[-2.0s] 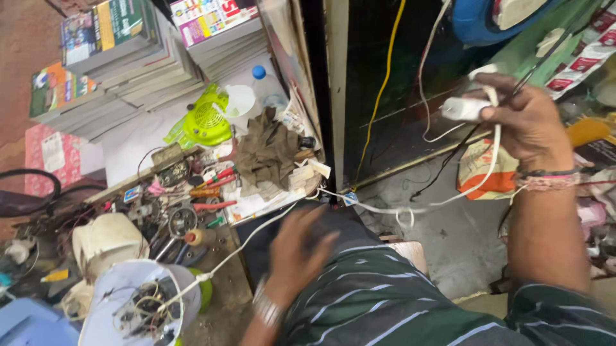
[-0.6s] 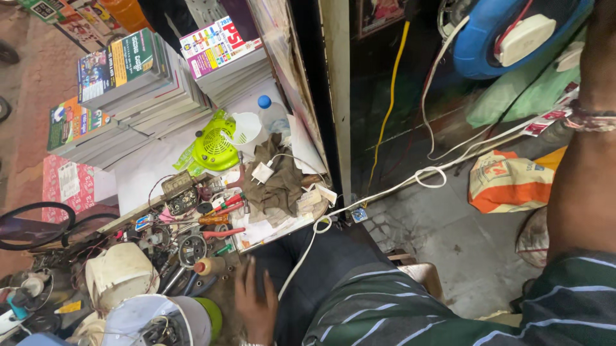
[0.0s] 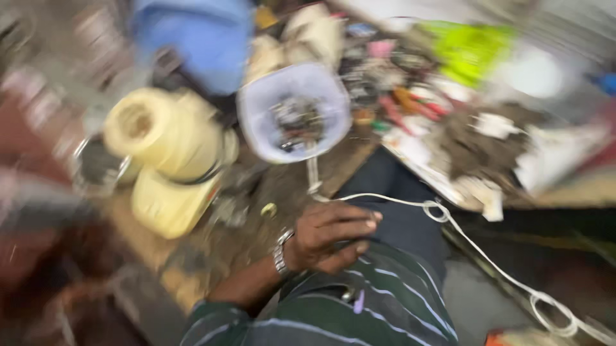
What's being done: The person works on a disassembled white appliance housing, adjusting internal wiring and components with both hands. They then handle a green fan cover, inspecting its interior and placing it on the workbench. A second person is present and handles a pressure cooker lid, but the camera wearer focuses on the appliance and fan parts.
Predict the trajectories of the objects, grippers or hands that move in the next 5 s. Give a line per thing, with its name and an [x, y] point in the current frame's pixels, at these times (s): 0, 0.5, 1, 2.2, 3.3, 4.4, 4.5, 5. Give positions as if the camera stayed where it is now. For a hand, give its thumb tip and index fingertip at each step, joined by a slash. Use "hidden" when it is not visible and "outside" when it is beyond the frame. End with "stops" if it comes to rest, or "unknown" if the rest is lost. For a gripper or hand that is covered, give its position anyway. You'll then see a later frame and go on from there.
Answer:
white appliance housing with motor: [294, 112] [294, 112] [294, 112] [304, 73] [314, 76] [317, 72] stops
left hand: [351, 234]/[357, 218] [270, 155]/[279, 152] [280, 135]/[287, 134] [286, 127]/[283, 126] [287, 130]/[287, 127] [299, 129]/[292, 123] stops

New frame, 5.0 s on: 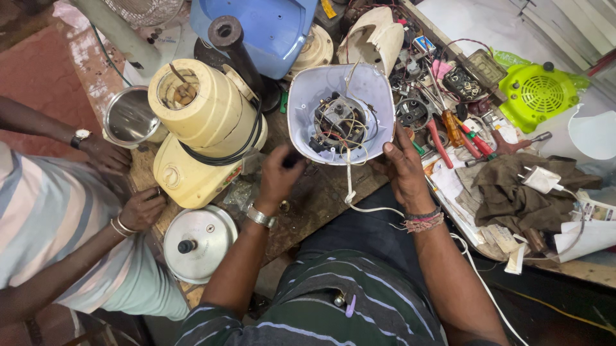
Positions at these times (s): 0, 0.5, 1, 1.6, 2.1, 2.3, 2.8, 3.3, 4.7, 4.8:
left hand: [306, 162]/[301, 157] [306, 163]/[298, 158] [307, 164]/[299, 157] [306, 163]/[296, 155] [304, 162]/[296, 153] [307, 163]/[300, 153] [307, 161]/[306, 156] [305, 161]/[305, 155] [317, 173]/[301, 156] [316, 173]/[301, 158]

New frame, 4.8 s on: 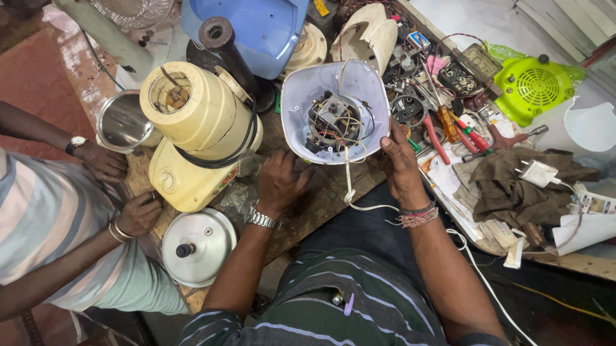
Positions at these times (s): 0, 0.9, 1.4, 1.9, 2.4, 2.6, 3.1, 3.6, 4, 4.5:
white appliance housing with motor: [335, 112] [335, 114] [335, 113] [333, 111] [330, 113] [321, 123] [321, 123] [321, 123] [321, 123] [333, 96]
white power cord with plug: [457, 238] [457, 238] [457, 238] [457, 238] [457, 238] [457, 238] outside [512, 330] [455, 243] [391, 236]
left hand: [313, 169]/[297, 154] [311, 169]/[297, 155] [307, 164]/[302, 160] [306, 162]/[304, 153] [304, 164]/[302, 156] [292, 167]/[289, 160] [300, 152]/[298, 144] [280, 165]/[281, 156] [281, 157]/[279, 161] [282, 73]/[284, 61]
right hand: [385, 139]/[383, 114] [384, 140]/[381, 116] [385, 139]/[382, 115] [385, 138]/[381, 114] [416, 181]/[421, 151] [548, 306]/[570, 273] outside outside [356, 252]/[354, 232] [353, 165]/[351, 151]

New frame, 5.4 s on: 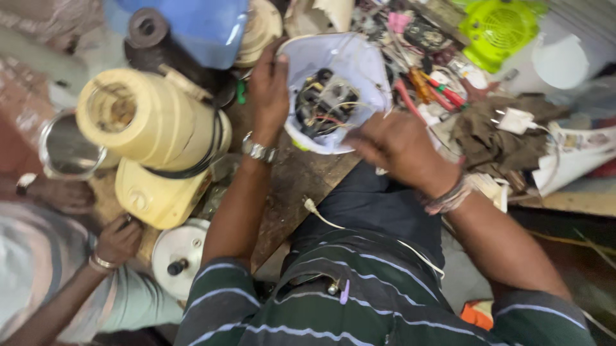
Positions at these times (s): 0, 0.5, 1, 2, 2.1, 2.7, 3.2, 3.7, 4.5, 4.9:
white appliance housing with motor: [332, 93] [319, 107] [306, 87] [273, 113] [271, 114] [298, 96] [345, 99] [348, 103] [353, 101] [358, 102]
white power cord with plug: [404, 244] [335, 229] stops
blue-handled long-nose pliers: hidden hidden hidden hidden hidden [456, 25] [392, 131] [383, 122] [376, 131] [363, 139]
left hand: [282, 57]/[280, 40] [246, 85]/[253, 70] [234, 82]/[238, 69] [207, 98]/[213, 83] [207, 99]/[212, 83] [235, 74]/[237, 62] [301, 42]/[301, 30] [312, 44]/[313, 32] [318, 43]/[320, 31] [333, 47]/[336, 34]
right hand: [349, 154]/[350, 144] [430, 121]/[435, 117] [383, 108]/[386, 99] [328, 93]/[328, 84] [326, 84]/[325, 68] [501, 27]/[480, 39] [438, 146]/[435, 131] [403, 131]/[415, 129] [401, 145]/[410, 135] [398, 144]/[403, 131]

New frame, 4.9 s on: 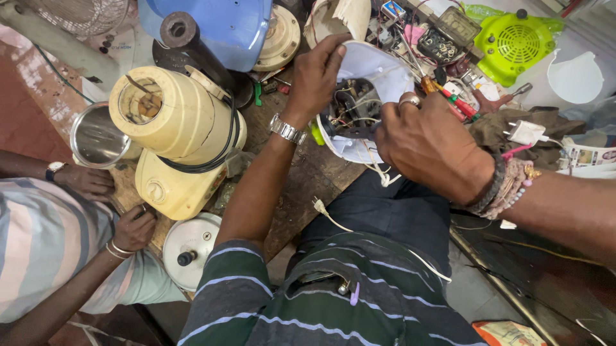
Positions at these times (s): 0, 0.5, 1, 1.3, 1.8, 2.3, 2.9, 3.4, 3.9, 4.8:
white appliance housing with motor: [364, 99] [368, 118] [361, 103] [349, 100] [350, 95] [352, 91] [356, 89] [366, 96] [362, 92] [356, 90]
blue-handled long-nose pliers: [366, 132] [388, 147] [467, 149] [499, 112] [532, 53] [357, 191] [333, 165] stops
left hand: [344, 49]/[347, 37] [371, 59]/[376, 48] [343, 46]/[351, 36] [322, 44]/[327, 36] [321, 41]/[324, 31] [323, 35]/[326, 25] [336, 38]/[339, 29] [350, 43]/[353, 34] [335, 39]/[337, 29] [317, 43]/[318, 33]
right hand: [399, 138]/[404, 127] [412, 150]/[422, 149] [506, 159]/[497, 142] [535, 135]/[527, 112] [535, 103]/[537, 69] [356, 205]/[361, 190] [347, 118]/[341, 115] [347, 115]/[351, 112] [364, 126]/[359, 116] [370, 129]/[371, 123]

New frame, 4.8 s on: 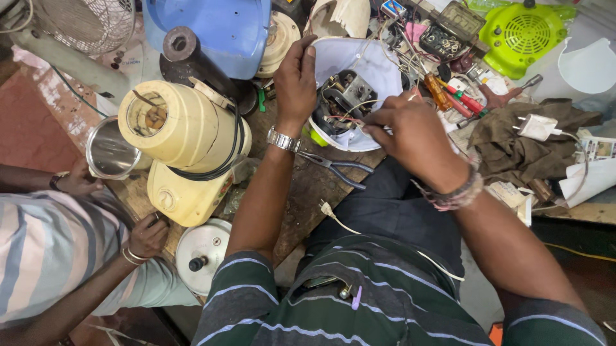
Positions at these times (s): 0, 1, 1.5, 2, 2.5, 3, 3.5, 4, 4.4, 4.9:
white appliance housing with motor: [353, 93] [354, 98] [354, 99] [349, 101] [354, 104] [353, 109] [354, 108] [360, 99] stops
left hand: [311, 49]/[312, 38] [307, 56]/[308, 44] [306, 56]/[306, 45] [300, 60]/[301, 48] [307, 65]/[308, 50] [308, 67]/[310, 54] [309, 66]/[310, 52] [327, 61]/[328, 47] stops
right hand: [367, 132]/[368, 125] [355, 141]/[356, 135] [353, 141]/[351, 136] [351, 144]/[343, 139] [357, 150]/[351, 144] [426, 86]/[426, 72] [429, 76]/[428, 67] [352, 131]/[348, 124] [348, 123]/[342, 122] [340, 119]/[338, 122]

